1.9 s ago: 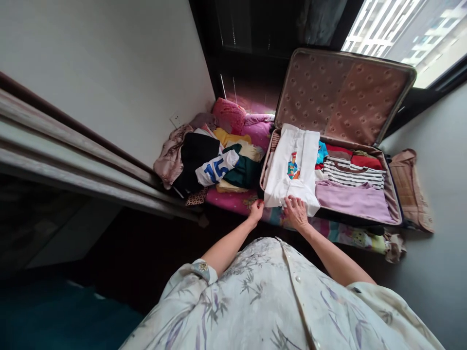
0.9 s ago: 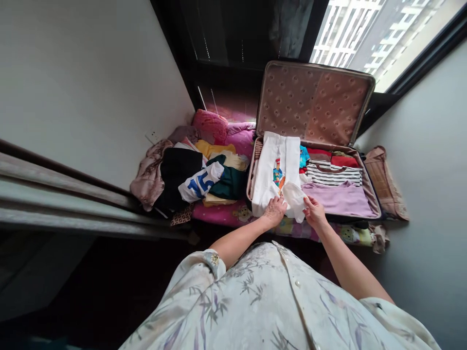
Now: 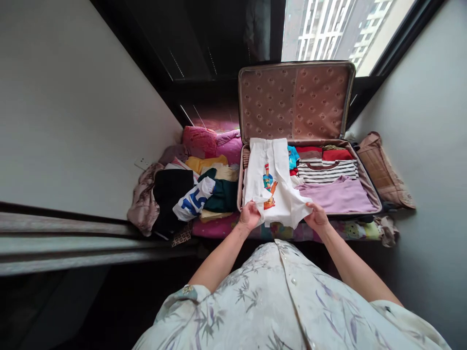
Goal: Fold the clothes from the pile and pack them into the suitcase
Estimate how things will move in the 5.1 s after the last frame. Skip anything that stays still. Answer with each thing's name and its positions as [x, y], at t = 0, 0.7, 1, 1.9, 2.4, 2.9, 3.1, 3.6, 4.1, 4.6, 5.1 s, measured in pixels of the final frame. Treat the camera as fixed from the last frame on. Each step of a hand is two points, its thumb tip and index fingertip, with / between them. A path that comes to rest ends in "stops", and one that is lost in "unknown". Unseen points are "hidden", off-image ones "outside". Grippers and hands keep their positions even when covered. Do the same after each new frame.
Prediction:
white T-shirt with cartoon print: [270, 182] [272, 181] [271, 181] [269, 184] [267, 198] [271, 198] [272, 189] [272, 165] [267, 165] [268, 165] [267, 159]
left hand: [255, 200]/[258, 202] [278, 193]/[276, 192] [273, 191]/[271, 189] [252, 220]/[249, 221] [246, 233]/[249, 229] [245, 235]/[255, 227] [244, 219]/[252, 220] [249, 152]/[249, 155] [252, 170]/[250, 166] [252, 163]/[251, 160] [253, 155]/[252, 159]
right hand: [305, 204]/[303, 199] [304, 203]/[302, 199] [287, 214]/[285, 211] [295, 223]/[300, 225] [302, 234]/[301, 230] [308, 236]/[300, 227] [308, 212]/[302, 213] [293, 149]/[291, 152] [282, 162]/[286, 164] [285, 161]/[287, 164] [283, 156]/[287, 159]

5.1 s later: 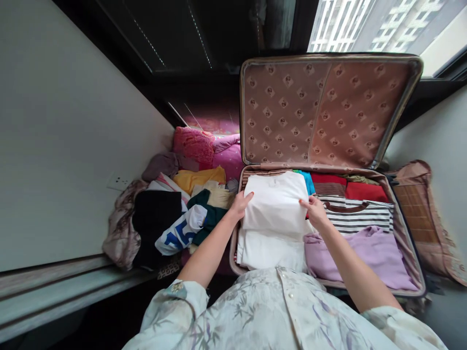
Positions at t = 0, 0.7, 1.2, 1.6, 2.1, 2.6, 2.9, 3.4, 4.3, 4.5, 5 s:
white T-shirt with cartoon print: [276, 202] [277, 226] [271, 221] [275, 222] [274, 219] [271, 229] stops
white jersey with blue number and lettering: [181, 230] [181, 230] [181, 230] [181, 230] [181, 230] [182, 232] [183, 231] [184, 218] [275, 227] stops
left hand: [257, 191]/[255, 192] [251, 226]/[250, 217] [253, 221]/[252, 221] [251, 222]/[246, 206] [270, 230]/[269, 212] [209, 231]/[201, 220] [190, 227]/[186, 224] [139, 236]/[159, 221] [246, 239]/[248, 224] [252, 222]/[258, 219] [246, 242]/[259, 230]
right hand: [298, 200]/[302, 200] [316, 230]/[314, 227] [295, 225]/[299, 232] [304, 227]/[304, 228] [277, 228]/[275, 214] [289, 236]/[292, 222] [277, 237]/[277, 222] [247, 256]/[253, 221] [304, 247]/[302, 233] [302, 246]/[292, 239] [294, 268]/[288, 250]

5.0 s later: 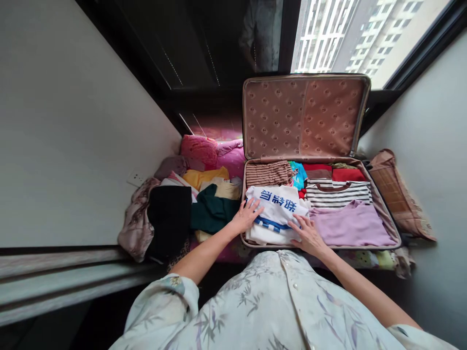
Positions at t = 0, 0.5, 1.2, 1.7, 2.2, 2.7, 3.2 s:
white jersey with blue number and lettering: [276, 207] [276, 205] [274, 175] [274, 184] stops
left hand: [252, 221]/[262, 210] [253, 206]/[262, 204] [251, 183]/[256, 177] [273, 196]/[268, 180] [269, 200]/[264, 186] [184, 235]/[172, 229] [191, 210]/[172, 204]
right hand: [294, 237]/[288, 223] [295, 228]/[289, 224] [302, 184]/[295, 179] [277, 193]/[280, 181] [277, 196]/[281, 185] stops

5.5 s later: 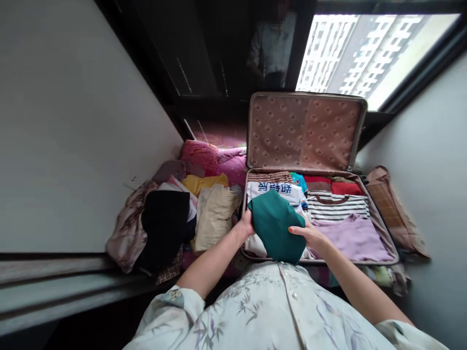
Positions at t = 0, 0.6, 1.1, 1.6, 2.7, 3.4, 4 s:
dark green shirt: [277, 226] [292, 232] [293, 234] [293, 214] [297, 204] [296, 200] [375, 160]
left hand: [263, 200]/[272, 202] [265, 220]/[261, 207] [266, 209]/[267, 211] [269, 190]/[264, 183] [256, 203]/[266, 202] [264, 197]/[266, 197] [268, 97]/[274, 94]
right hand: [291, 230]/[282, 220] [311, 224]/[312, 221] [327, 238]/[324, 238] [319, 199]/[320, 194] [325, 184]/[325, 187] [299, 240]/[293, 235] outside

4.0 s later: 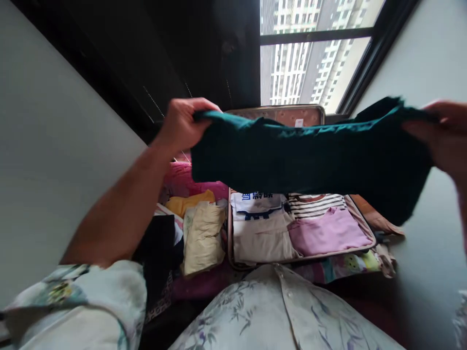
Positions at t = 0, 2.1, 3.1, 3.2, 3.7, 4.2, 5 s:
dark green shirt: [310, 157] [289, 90] [268, 230] [268, 230] [262, 209] stops
right hand: [378, 136]/[381, 133] outside [302, 246]/[310, 244] [301, 244]/[309, 242] [278, 187]/[281, 183] [274, 196]/[279, 194] [277, 196]/[278, 195]

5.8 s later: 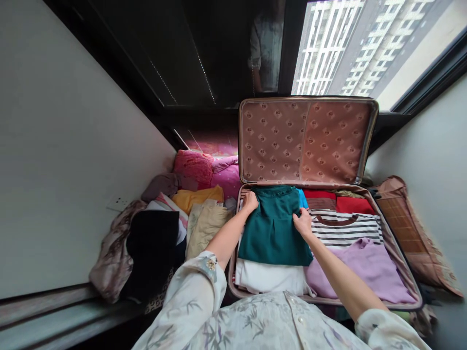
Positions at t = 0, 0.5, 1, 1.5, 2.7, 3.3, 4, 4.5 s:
right hand: [294, 214]/[295, 211] [294, 214]/[296, 212] [294, 214]/[296, 212] [294, 212]/[296, 210] [289, 199]/[287, 199] [286, 210]/[292, 206] [288, 211]/[289, 210] unknown

